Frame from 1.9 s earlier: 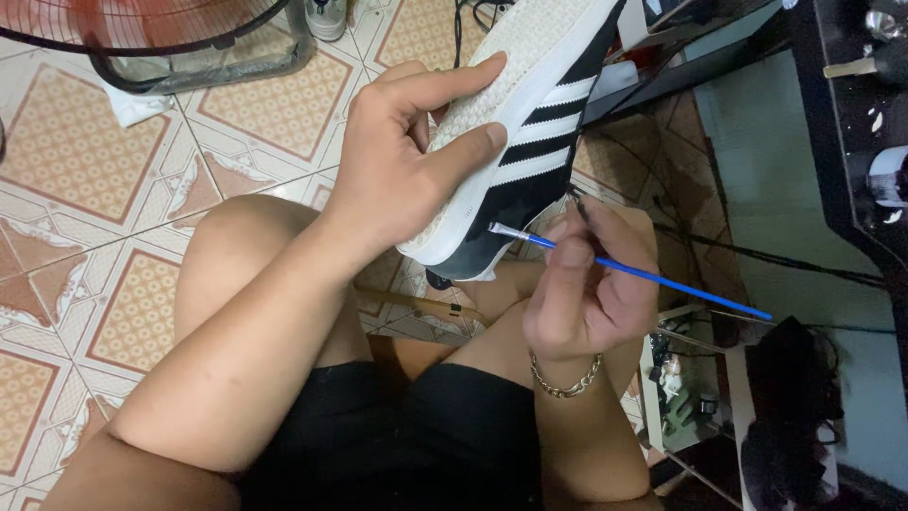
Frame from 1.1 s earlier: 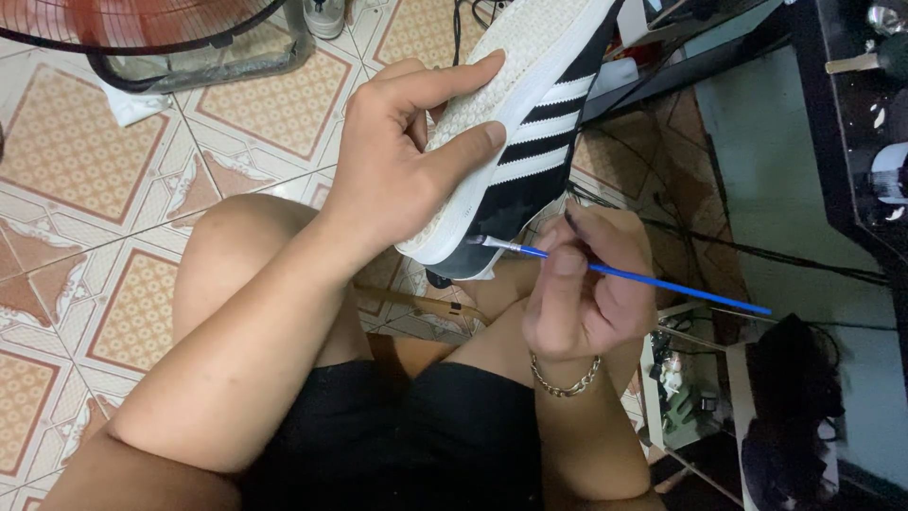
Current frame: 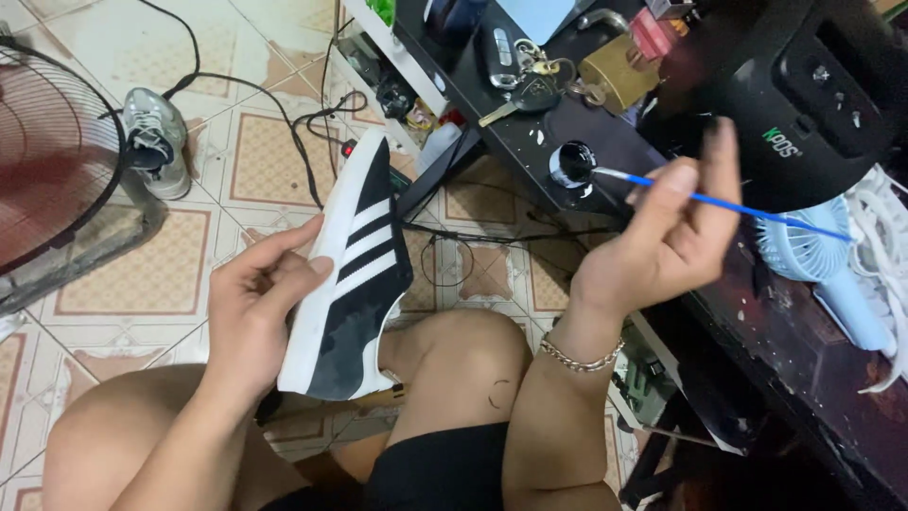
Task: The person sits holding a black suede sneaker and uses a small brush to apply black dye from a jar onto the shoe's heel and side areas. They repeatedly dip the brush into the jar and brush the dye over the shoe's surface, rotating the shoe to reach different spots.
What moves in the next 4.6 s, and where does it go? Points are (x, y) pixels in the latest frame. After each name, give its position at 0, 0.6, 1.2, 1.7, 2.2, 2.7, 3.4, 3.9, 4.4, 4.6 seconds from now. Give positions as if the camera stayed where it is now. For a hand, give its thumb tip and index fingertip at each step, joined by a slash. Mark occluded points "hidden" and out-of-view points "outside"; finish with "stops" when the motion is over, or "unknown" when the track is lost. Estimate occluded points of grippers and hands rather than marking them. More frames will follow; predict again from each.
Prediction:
black sneaker with white stripes: (353, 267) (353, 264) (302, 221) (306, 227) (302, 227) (301, 229) stops
small blue paintbrush: (718, 203) (713, 212) (451, 314) (430, 307) (436, 306) (436, 311) (431, 315) (432, 317) (429, 316) (453, 308)
left hand: (323, 272)/(322, 229) (324, 266)/(322, 223) (280, 248)/(244, 195) (290, 254)/(251, 197) (284, 254)/(244, 196) (285, 253)/(248, 196) stops
right hand: (689, 168)/(726, 138) (693, 173)/(726, 146) (417, 314)/(424, 270) (394, 301)/(394, 264) (397, 303)/(399, 265) (395, 308)/(400, 266) (378, 315)/(382, 275) (376, 312)/(386, 271) (378, 307)/(388, 269) (415, 297)/(420, 257)

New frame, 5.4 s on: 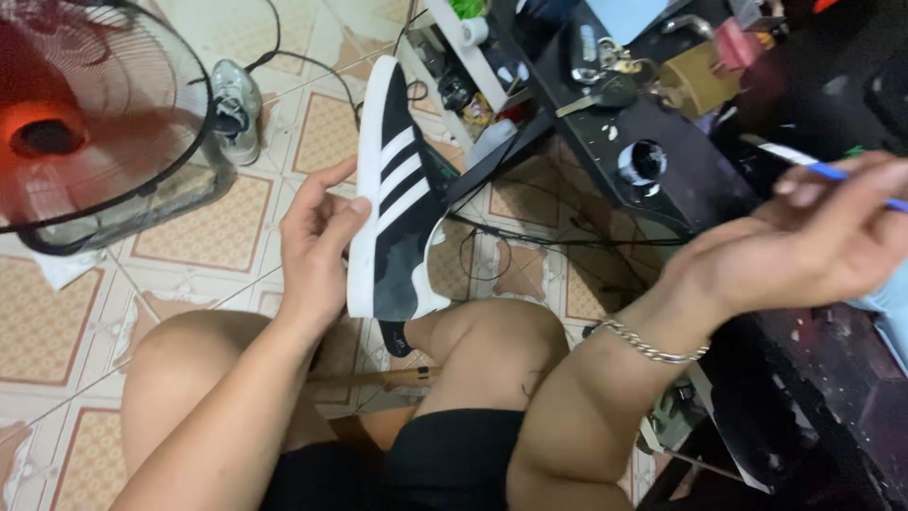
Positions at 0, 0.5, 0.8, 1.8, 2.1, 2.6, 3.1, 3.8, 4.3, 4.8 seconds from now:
black sneaker with white stripes: (394, 196) (396, 221) (402, 217) (397, 214) (395, 212) (385, 191) (365, 175) (363, 173) (364, 174) (374, 178)
small blue paintbrush: (848, 179) (786, 172) (799, 177) (802, 177) (809, 185) (607, 249) (498, 262) (493, 265) (490, 271) (531, 270)
left hand: (365, 206)/(360, 166) (362, 226)/(369, 187) (365, 226)/(372, 186) (363, 223)/(365, 178) (361, 221)/(363, 180) (359, 215)/(343, 162) (343, 209)/(315, 153) (340, 207)/(311, 152) (342, 209)/(311, 151) (347, 215)/(320, 155)
right hand: (903, 177)/(848, 173) (745, 141)/(769, 111) (755, 143)/(786, 109) (755, 146)/(773, 119) (764, 148)/(782, 122) (589, 230)/(613, 193) (467, 254)/(470, 221) (457, 253)/(463, 222) (451, 255)/(455, 225) (495, 258)/(516, 216)

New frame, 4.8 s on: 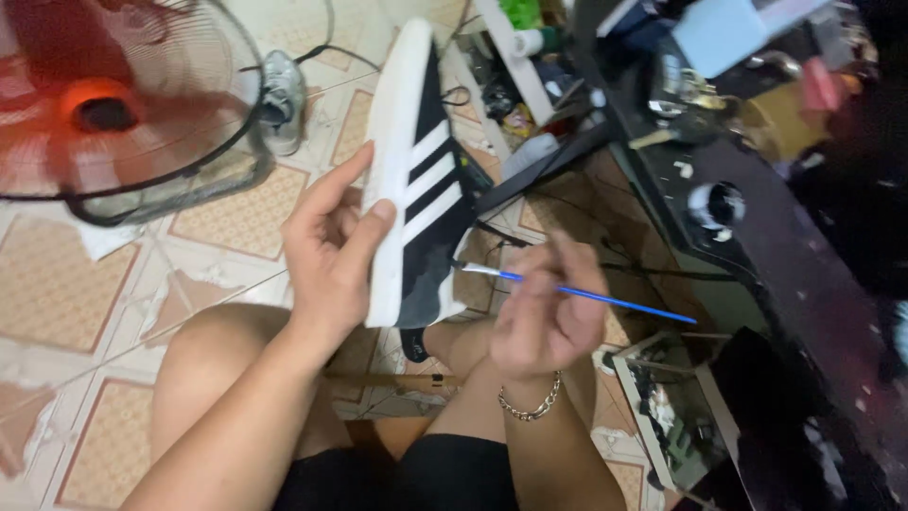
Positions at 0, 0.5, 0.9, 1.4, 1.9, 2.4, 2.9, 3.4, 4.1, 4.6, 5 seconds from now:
black sneaker with white stripes: (420, 182) (437, 222) (434, 225) (418, 191) (405, 174) (403, 173) (405, 175) (404, 179) (346, 220) (378, 242) (394, 238)
small blue paintbrush: (576, 292) (856, 265) (834, 250) (808, 314) (544, 272) (546, 278) (548, 286) (536, 304) (833, 279) (819, 264) (824, 327)
left hand: (389, 216)/(370, 154) (407, 243)/(397, 188) (400, 242)/(392, 187) (389, 218)/(372, 161) (377, 206)/(348, 145) (377, 206)/(348, 145) (377, 206)/(348, 146) (377, 211)/(349, 150) (394, 246)/(389, 236) (427, 276)/(419, 238) (439, 272)/(425, 236)
right hand: (539, 277)/(566, 236) (831, 223)/(883, 204) (793, 209)/(836, 185) (812, 295)/(862, 263) (511, 260)/(520, 227) (506, 259)/(520, 230) (507, 262)/(515, 235) (492, 271)/(499, 247) (812, 235)/(852, 208) (783, 221)/(815, 192) (833, 293)/(872, 269)

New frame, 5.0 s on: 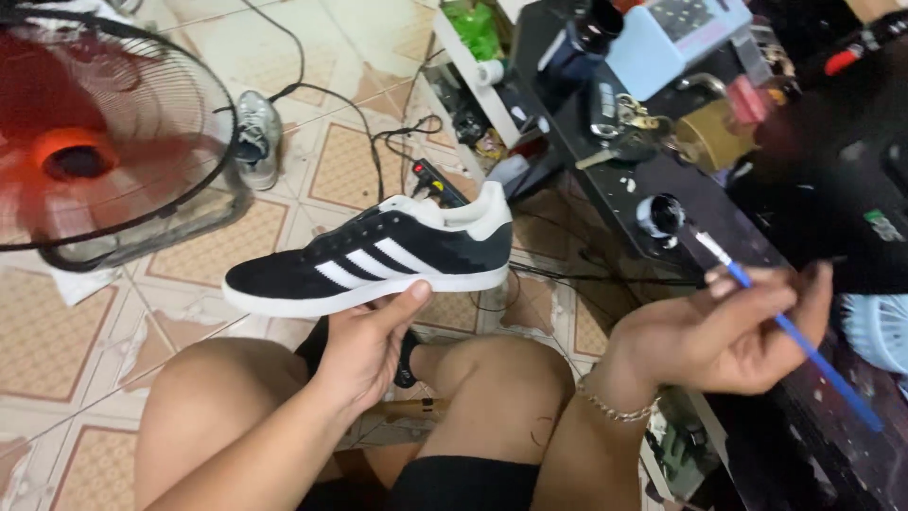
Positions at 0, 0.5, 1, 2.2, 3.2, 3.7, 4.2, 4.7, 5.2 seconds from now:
small blue paintbrush: (783, 324) (533, 316) (528, 312) (683, 344) (786, 314) (547, 335) (540, 317) (535, 323) (534, 325)
right hand: (787, 291)/(822, 266) (505, 285)/(517, 265) (495, 277)/(503, 262) (667, 311)/(723, 288) (778, 270)/(819, 253) (521, 308)/(536, 289) (515, 287)/(525, 268) (505, 287)/(514, 268) (505, 284)/(511, 271)

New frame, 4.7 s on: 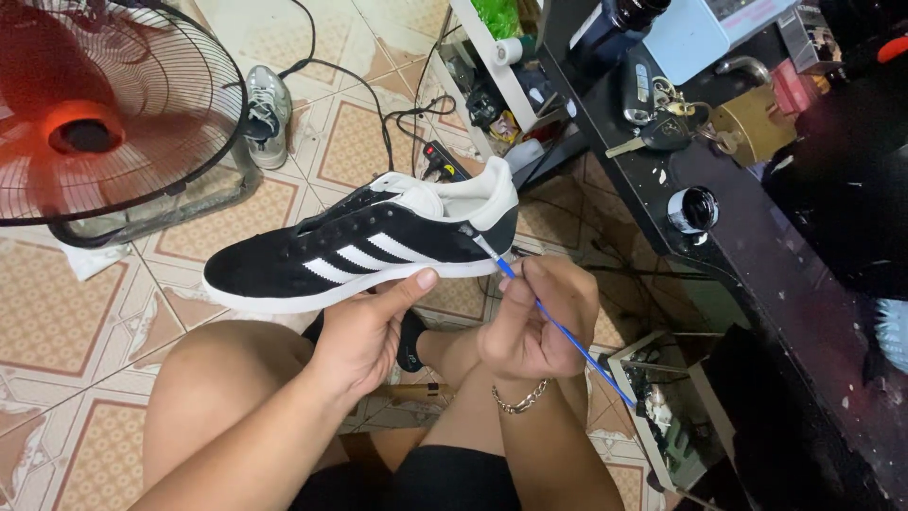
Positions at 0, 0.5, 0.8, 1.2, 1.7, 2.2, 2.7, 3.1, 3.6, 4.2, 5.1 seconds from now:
black sneaker with white stripes: (366, 244) (364, 242) (364, 239) (365, 241) (366, 252) (370, 250) (370, 238) (371, 236) (369, 237) (371, 237) (422, 272)
small blue paintbrush: (550, 319) (549, 321) (549, 321) (692, 331) (803, 269) (810, 294) (582, 316) (534, 292) (544, 302) (561, 300) (848, 295)
left hand: (426, 278)/(411, 237) (423, 275)/(408, 235) (422, 272)/(407, 232) (420, 273)/(404, 237) (418, 282)/(406, 246) (420, 279)/(406, 241) (420, 272)/(407, 237) (421, 270)/(408, 235) (420, 269)/(407, 232) (421, 268)/(408, 232) (465, 307)/(457, 256)
right hand: (519, 280)/(530, 261) (519, 277)/(527, 264) (516, 277)/(527, 261) (680, 297)/(739, 275) (769, 223)/(806, 198) (790, 242)/(832, 221) (559, 287)/(575, 263) (504, 260)/(516, 239) (509, 266)/(518, 247) (531, 268)/(543, 241) (887, 289)/(891, 262)

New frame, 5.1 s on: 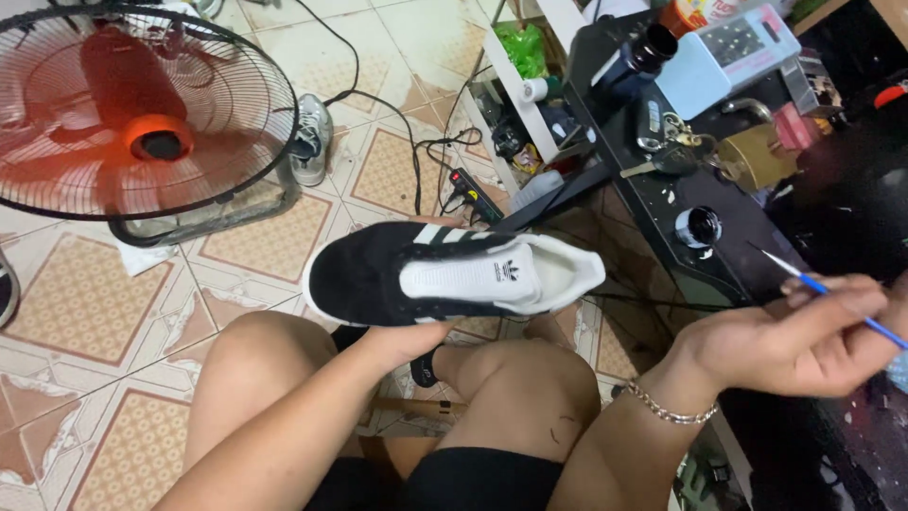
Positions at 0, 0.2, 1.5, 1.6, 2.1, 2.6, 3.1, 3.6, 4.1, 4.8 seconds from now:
black sneaker with white stripes: (447, 273) (457, 294) (419, 252) (418, 251) (402, 234) (396, 235) (395, 235) (393, 234) (392, 234) (398, 250)
small blue paintbrush: (848, 307) (823, 277) (826, 273) (825, 268) (660, 351) (539, 318) (539, 312) (540, 306) (642, 330) (816, 296)
left hand: (485, 308)/(480, 259) (493, 310)/(478, 244) (462, 292)/(458, 257) (460, 292)/(455, 258) (445, 269)/(436, 236) (439, 265)/(431, 239) (440, 266)/(434, 237) (438, 265)/(434, 238) (436, 266)/(428, 235) (435, 280)/(431, 250)
right hand: (883, 301)/(888, 277) (857, 261)/(878, 231) (790, 231)/(818, 207) (787, 228)/(807, 208) (639, 316)/(656, 322) (516, 282)/(530, 271) (515, 275)/(526, 265) (517, 272)/(529, 264) (616, 289)/(644, 276) (775, 244)/(830, 230)

